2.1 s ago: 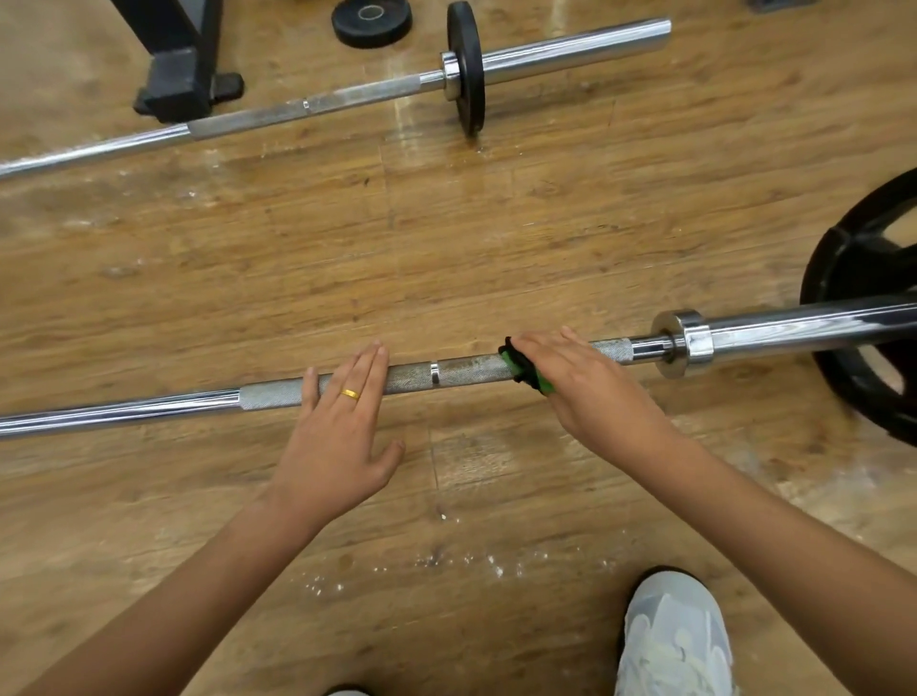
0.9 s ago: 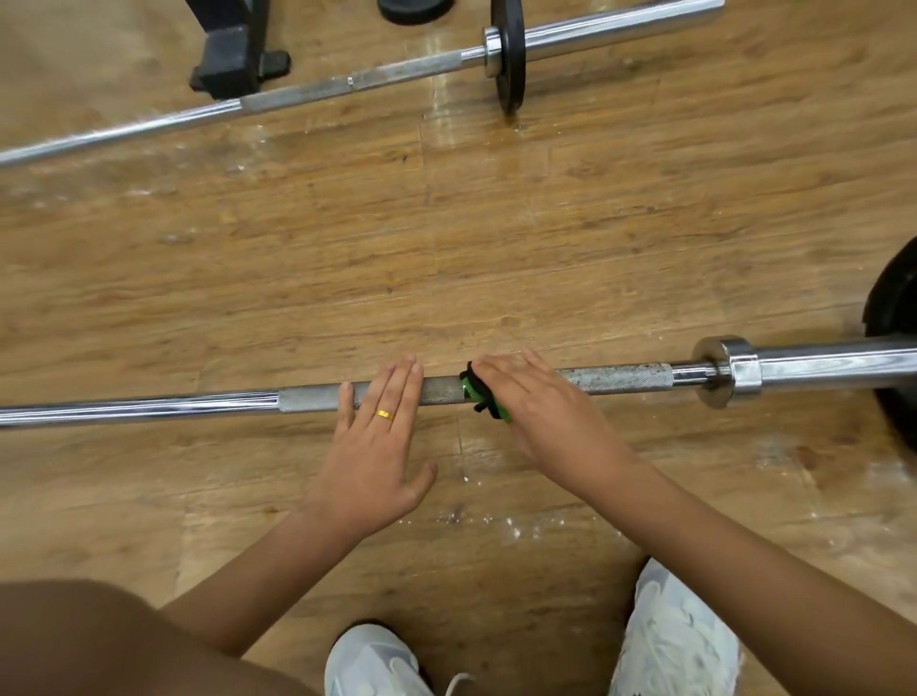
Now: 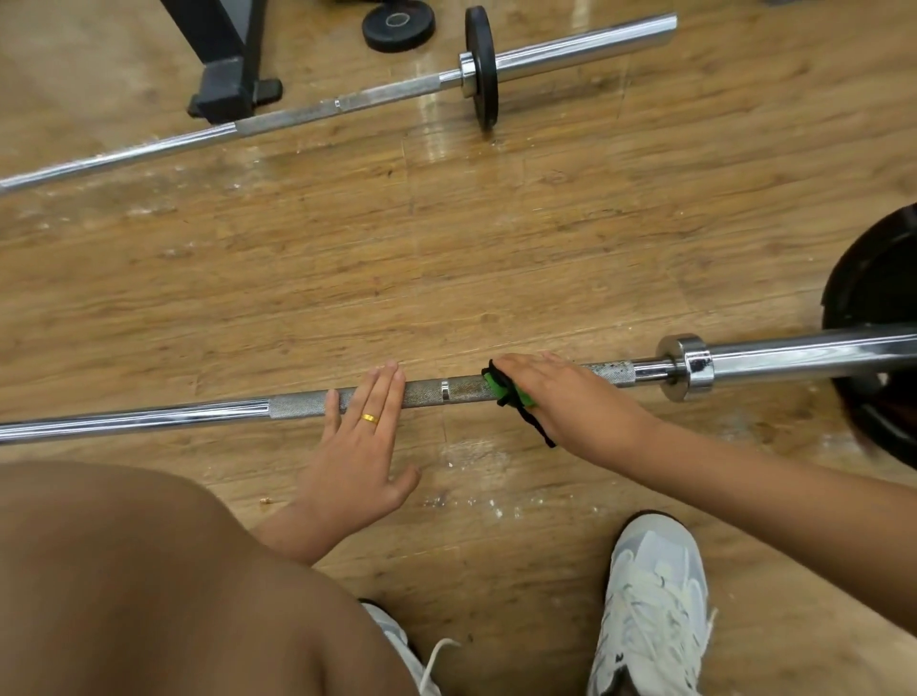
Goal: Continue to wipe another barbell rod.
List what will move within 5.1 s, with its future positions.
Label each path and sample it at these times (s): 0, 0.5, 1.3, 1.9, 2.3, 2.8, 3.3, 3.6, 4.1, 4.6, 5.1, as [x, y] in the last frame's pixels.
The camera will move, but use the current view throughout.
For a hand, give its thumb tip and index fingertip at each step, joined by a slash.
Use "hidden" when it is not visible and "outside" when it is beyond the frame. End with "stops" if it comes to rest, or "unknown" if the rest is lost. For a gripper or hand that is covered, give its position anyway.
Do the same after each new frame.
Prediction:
green cloth with black trim: [504, 387] [522, 386] [476, 370] [496, 377] [502, 398] [461, 418] [477, 427] [483, 422] [456, 430] [455, 427] [437, 409]
chrome barbell with large black plate: [446, 390] [448, 392] [446, 374] [448, 393] [449, 411] [437, 425] [459, 415] [458, 410] [475, 408] [463, 409] [448, 407]
left hand: [419, 466]/[396, 374] [424, 462]/[397, 376] [426, 438]/[396, 358] [427, 456]/[395, 375] [431, 478]/[396, 396] [411, 477]/[401, 409] [450, 436]/[463, 397] [486, 436]/[457, 397] [432, 426]/[434, 389] [474, 439]/[436, 385] [402, 438]/[425, 377]
right hand: [532, 393]/[492, 347] [533, 401]/[509, 359] [485, 391]/[473, 356] [493, 394]/[491, 361] [496, 413]/[493, 382] [460, 431]/[459, 387] [460, 439]/[489, 377] [526, 443]/[519, 369] [528, 419]/[540, 369] [507, 398]/[520, 366] [507, 398]/[521, 367]

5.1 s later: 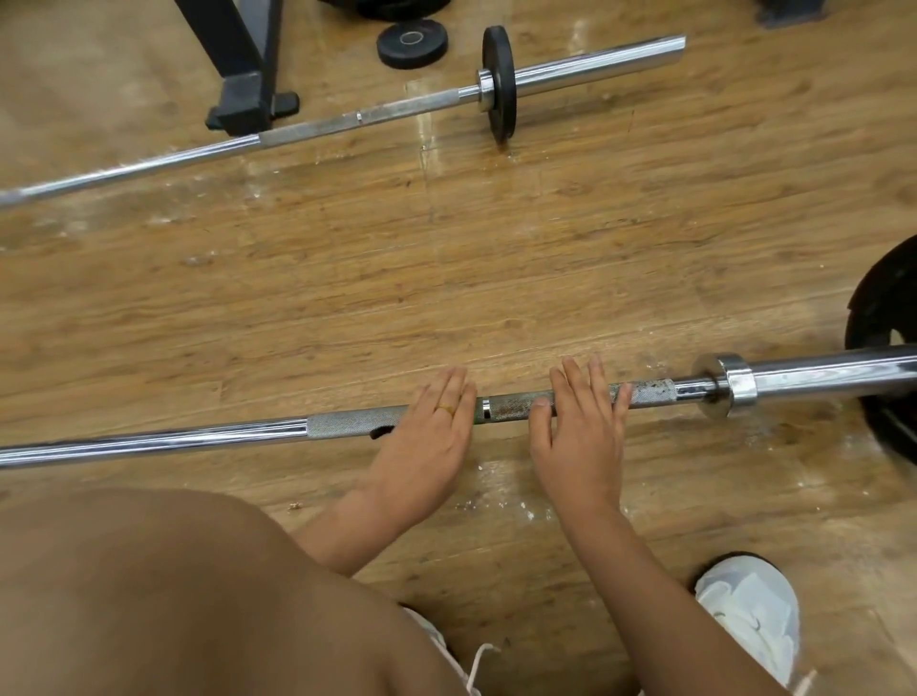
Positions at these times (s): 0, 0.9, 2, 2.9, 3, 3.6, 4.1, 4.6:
green cloth with black trim: [474, 410] [466, 422] [472, 447] [507, 471] [466, 473] [500, 460] [469, 445] [485, 431]
chrome barbell with large black plate: [486, 409] [488, 415] [489, 425] [514, 458] [491, 463] [506, 454] [490, 440] [492, 433]
left hand: [440, 439]/[462, 380] [471, 441]/[455, 398] [450, 460]/[469, 400] [462, 484]/[501, 431] [416, 497]/[463, 433] [489, 462]/[488, 422] [477, 449]/[469, 405] [462, 441]/[471, 397]
right hand: [546, 398]/[556, 369] [631, 445]/[584, 381] [565, 445]/[550, 383] [578, 485]/[559, 421] [581, 486]/[559, 425] [581, 476]/[558, 414] [580, 460]/[557, 399] [571, 462]/[556, 390]

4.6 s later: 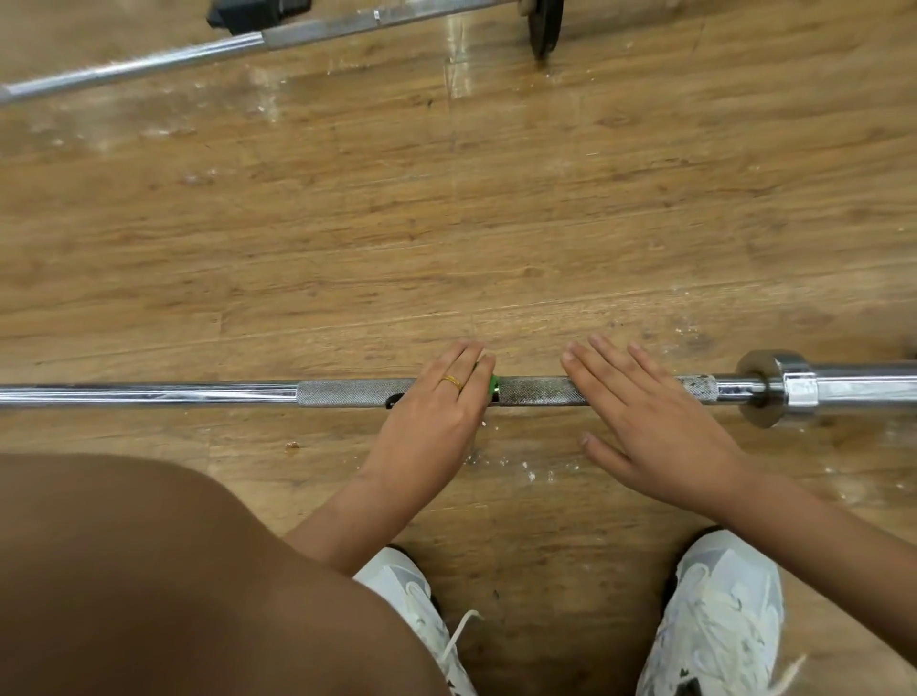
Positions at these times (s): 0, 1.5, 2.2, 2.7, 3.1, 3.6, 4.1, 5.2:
green cloth with black trim: [491, 387] [483, 351] [461, 319] [472, 296] [475, 292] [466, 292] [486, 304] [457, 355]
chrome barbell with large black plate: [499, 390] [494, 350] [494, 314] [494, 292] [492, 284] [495, 278] [496, 295] [495, 351]
left hand: [466, 397]/[479, 349] [462, 357]/[470, 328] [432, 332]/[451, 291] [435, 319]/[460, 271] [437, 322]/[464, 266] [425, 320]/[459, 266] [441, 328]/[473, 272] [433, 373]/[452, 327]
right hand: [583, 429]/[574, 350] [576, 389]/[579, 308] [567, 351]/[576, 266] [566, 333]/[573, 244] [568, 325]/[568, 232] [576, 316]/[571, 227] [567, 331]/[567, 243] [545, 395]/[539, 303]

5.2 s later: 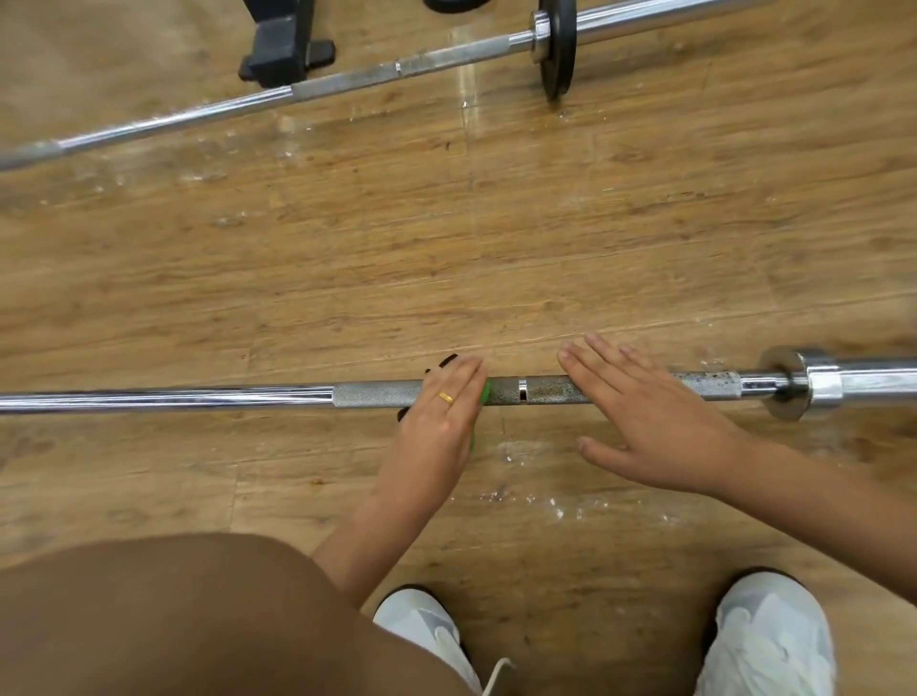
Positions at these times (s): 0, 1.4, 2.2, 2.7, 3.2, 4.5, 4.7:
green cloth with black trim: [483, 393] [475, 417] [483, 411] [461, 412] [445, 371] [441, 323] [438, 338]
chrome barbell with large black plate: [523, 390] [523, 408] [522, 400] [522, 381] [521, 358] [518, 305] [516, 299]
left hand: [460, 411]/[479, 366] [439, 434]/[468, 386] [444, 430]/[477, 381] [423, 417]/[449, 366] [436, 369]/[437, 335] [411, 343]/[435, 294] [409, 338]/[436, 287]
right hand: [576, 435]/[565, 343] [584, 457]/[567, 369] [577, 445]/[570, 361] [574, 428]/[569, 333] [580, 404]/[567, 306] [578, 362]/[584, 274] [578, 357]/[581, 267]

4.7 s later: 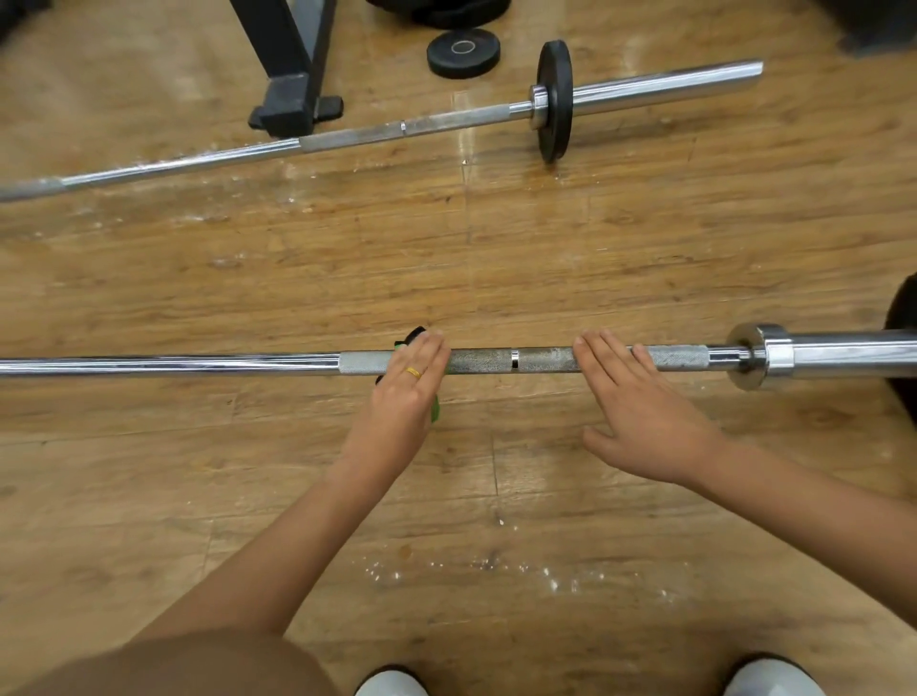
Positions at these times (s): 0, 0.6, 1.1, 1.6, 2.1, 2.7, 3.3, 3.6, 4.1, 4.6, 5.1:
green cloth with black trim: [434, 396] [436, 366] [427, 343] [423, 328] [439, 393] [384, 391] [371, 394] [381, 396] [383, 402] [392, 407] [375, 433]
chrome barbell with large black plate: [514, 360] [514, 346] [514, 333] [514, 338] [514, 356] [517, 374] [514, 369] [515, 369] [514, 379] [516, 388] [516, 409]
left hand: [404, 394]/[433, 345] [411, 369]/[430, 323] [404, 372]/[444, 320] [407, 388]/[444, 331] [408, 385]/[441, 337] [361, 395]/[378, 359] [353, 379]/[366, 355] [364, 377]/[378, 349] [365, 380]/[370, 345] [372, 406]/[388, 363] [353, 414]/[366, 372]
right hand: [576, 422]/[579, 332] [580, 407]/[579, 315] [571, 394]/[575, 302] [567, 405]/[574, 309] [571, 430]/[576, 330] [574, 439]/[574, 347] [571, 415]/[578, 331] [581, 418]/[577, 335] [583, 432]/[580, 343] [585, 444]/[581, 353] [584, 476]/[584, 381]

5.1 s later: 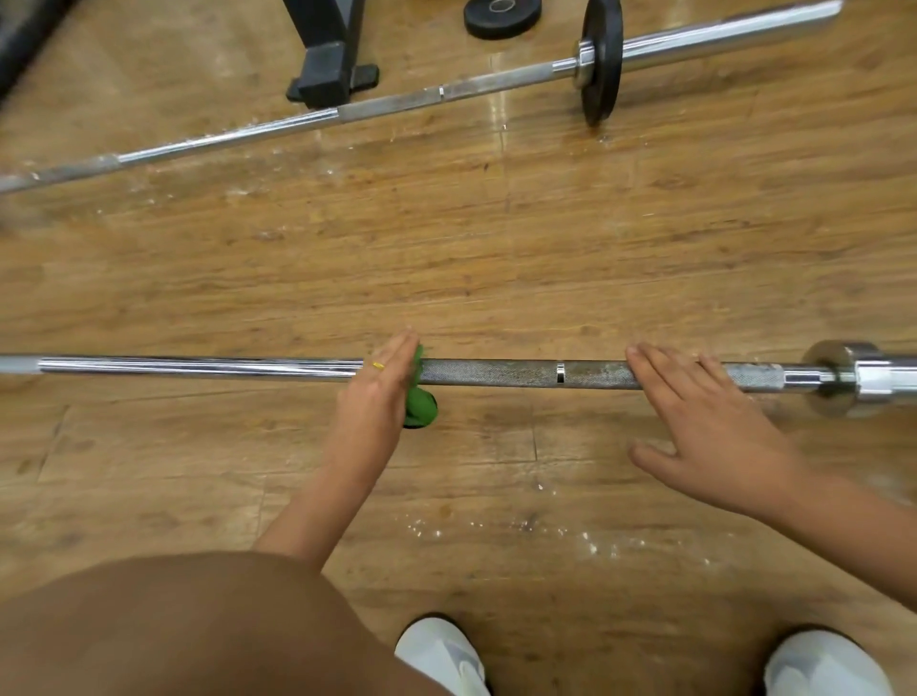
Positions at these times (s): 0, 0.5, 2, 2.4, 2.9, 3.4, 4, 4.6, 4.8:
green cloth with black trim: [418, 396] [417, 426] [407, 420] [416, 439] [433, 471] [443, 491] [400, 479] [423, 492] [404, 473]
chrome barbell with large black plate: [560, 375] [561, 402] [562, 431] [562, 444] [564, 470] [564, 494] [564, 502] [563, 490] [564, 482]
left hand: [398, 377]/[410, 337] [410, 397]/[413, 360] [383, 435]/[394, 378] [380, 463]/[404, 401] [390, 496]/[421, 435] [398, 511]/[430, 452] [379, 493]/[388, 436] [379, 514]/[413, 456] [357, 497]/[393, 430]
right hand: [631, 441]/[632, 346] [630, 476]/[640, 386] [632, 498]/[642, 414] [637, 516]/[644, 430] [640, 537]/[638, 453] [618, 567]/[608, 472] [632, 580]/[609, 482] [634, 560]/[610, 468] [634, 551]/[610, 456]

